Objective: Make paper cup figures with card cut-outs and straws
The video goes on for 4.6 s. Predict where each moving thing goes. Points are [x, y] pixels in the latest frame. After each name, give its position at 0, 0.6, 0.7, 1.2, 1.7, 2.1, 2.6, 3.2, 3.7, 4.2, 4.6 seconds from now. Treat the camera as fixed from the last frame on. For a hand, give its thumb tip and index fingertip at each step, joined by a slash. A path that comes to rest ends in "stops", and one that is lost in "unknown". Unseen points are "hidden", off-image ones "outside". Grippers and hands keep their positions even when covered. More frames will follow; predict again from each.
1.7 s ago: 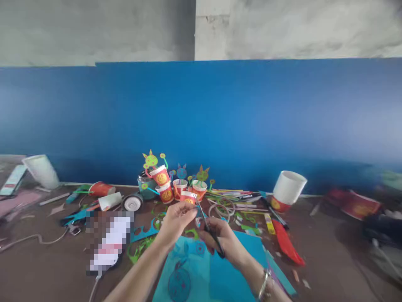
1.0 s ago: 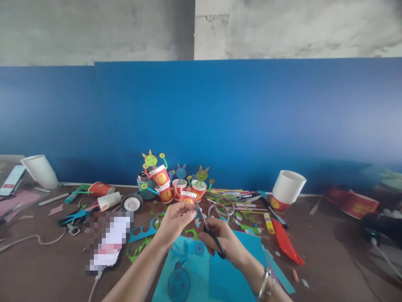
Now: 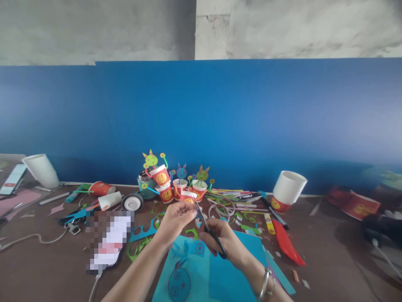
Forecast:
small round blue card cut-out: [197, 211] [196, 211] [196, 211] [194, 214] [193, 216] [193, 223] [190, 237] hidden hidden hidden [194, 262]
blue card piece with drawn circle: [199, 248] [199, 248] [199, 248] [199, 248] [199, 248] [199, 248] [199, 248] [199, 248] [198, 248] [195, 235] [195, 204]
left hand: [198, 211]/[196, 214] [199, 211]/[199, 213] [199, 212]/[199, 213] [197, 215]/[194, 220] [194, 219]/[193, 222] [192, 230]/[193, 231] [189, 246]/[193, 244] [195, 258]/[197, 239] [195, 252]/[195, 241] [190, 240]/[194, 237] [196, 208]/[191, 215]
right hand: [195, 234]/[201, 238] [194, 234]/[201, 234] [194, 236]/[201, 234] [196, 237]/[201, 240] [195, 241]/[203, 244] [203, 238]/[205, 239] [210, 237]/[210, 237] [209, 239]/[210, 237] [208, 238]/[212, 237] [208, 234]/[210, 234] [196, 230]/[197, 227]

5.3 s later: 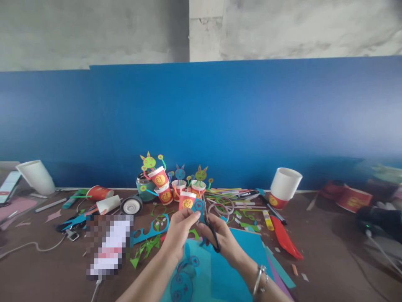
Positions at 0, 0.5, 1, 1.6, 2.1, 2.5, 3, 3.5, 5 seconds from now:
blue card piece with drawn circle: [199, 206] [199, 207] [198, 206] [196, 208] [196, 211] [194, 213] [192, 214] [200, 201] [197, 206]
left hand: [203, 212]/[196, 220] [203, 212]/[196, 221] [202, 212]/[200, 219] [199, 213]/[195, 220] [199, 211]/[199, 219] [198, 213]/[198, 220] [194, 211]/[193, 213] [202, 210]/[200, 214] [198, 207]/[196, 207]
right hand: [198, 225]/[202, 230] [198, 226]/[203, 230] [198, 224]/[204, 230] [197, 227]/[204, 233] [195, 230]/[203, 235] [194, 231]/[206, 239] [196, 232]/[205, 239] [199, 222]/[205, 229] [196, 226]/[203, 232]

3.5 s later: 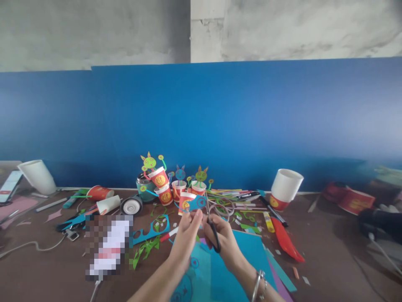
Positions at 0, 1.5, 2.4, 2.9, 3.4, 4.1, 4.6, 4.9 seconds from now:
blue card piece with drawn circle: [200, 202] [197, 207] [194, 207] [196, 210] stops
left hand: [202, 211]/[200, 215] [198, 208]/[196, 208] [198, 208]/[198, 212] [198, 211]/[196, 221] [199, 209]/[197, 218] stops
right hand: [199, 223]/[205, 230] [196, 227]/[203, 233] stops

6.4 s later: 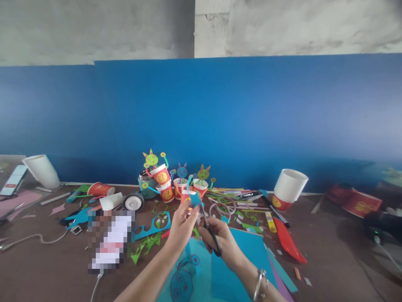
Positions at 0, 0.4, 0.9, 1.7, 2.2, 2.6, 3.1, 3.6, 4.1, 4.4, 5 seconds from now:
blue card piece with drawn circle: [196, 203] [197, 205] [195, 207] [197, 207] [196, 209] [196, 209] [197, 211] [195, 214] [197, 210] [196, 210] [194, 215]
left hand: [200, 206]/[199, 212] [200, 209]/[200, 214] [201, 211]/[196, 215] [201, 208]/[201, 213] [200, 211]/[197, 218] [200, 212]/[194, 219] [203, 212]/[199, 219] [202, 217]/[197, 221] [202, 211]/[199, 217] [201, 213]/[196, 218] [198, 220]/[194, 223]
right hand: [195, 229]/[202, 234] [195, 230]/[202, 234] [194, 233]/[203, 238] [195, 229]/[202, 234] [195, 231]/[204, 237] [195, 232]/[204, 238] [196, 233]/[203, 235] [196, 235]/[204, 240] [196, 232]/[204, 235] [196, 233]/[204, 238] [200, 240]/[205, 242]

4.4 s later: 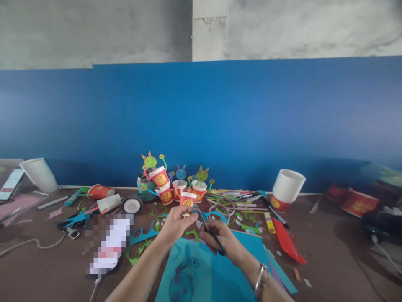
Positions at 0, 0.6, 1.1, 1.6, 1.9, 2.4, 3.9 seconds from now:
black-handled scissors: [207, 230] [208, 233] [208, 235] [211, 235] [217, 235] [212, 241] [230, 264]
blue card piece with drawn circle: [195, 212] [193, 217] [192, 219] [192, 227] [189, 254] hidden hidden
blue card face cut-out: [181, 288] [181, 288] [181, 288] [181, 288] [181, 288] [181, 288] [165, 258]
left hand: [200, 214]/[195, 220] [197, 221]/[193, 225] [196, 226]/[191, 228] [194, 236]/[189, 238] [193, 265]/[190, 260] [180, 263]/[189, 257] [157, 269]/[169, 253]
right hand: [195, 235]/[203, 240] [199, 243]/[205, 244] [201, 246]/[206, 247] [205, 243]/[208, 245] [213, 240]/[217, 236] [206, 243]/[208, 238] [247, 266]/[228, 247]

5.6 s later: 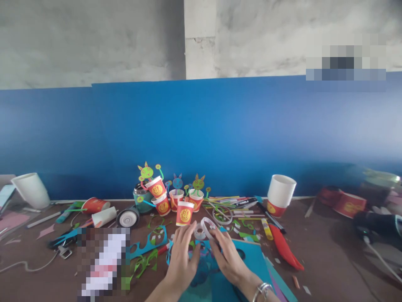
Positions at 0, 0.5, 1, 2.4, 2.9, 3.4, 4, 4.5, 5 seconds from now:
thin white tape roll: [209, 228] [210, 228] [211, 230] [223, 219] [223, 226] [223, 226] hidden hidden hidden
red paper cup with orange straws: [185, 214] [185, 214] [185, 214] [185, 214] [185, 214] [185, 213] [204, 234] [206, 236] [207, 237]
small strip of white tape: hidden hidden hidden [190, 227] [200, 231] [208, 229] [215, 213] stops
left hand: [197, 244]/[198, 225] [200, 249]/[205, 239] [202, 249]/[208, 242] [188, 227]/[191, 226] [200, 236]/[203, 240] [187, 219]/[170, 205] [199, 246]/[189, 217] [202, 249]/[192, 219] [202, 250]/[193, 222]
right hand: [211, 242]/[206, 234] [210, 243]/[205, 244] [209, 241]/[207, 249] [220, 228]/[213, 225] [208, 237]/[205, 241] [213, 228]/[212, 234] [221, 215]/[221, 220] [218, 215]/[219, 223] [218, 216]/[221, 224]

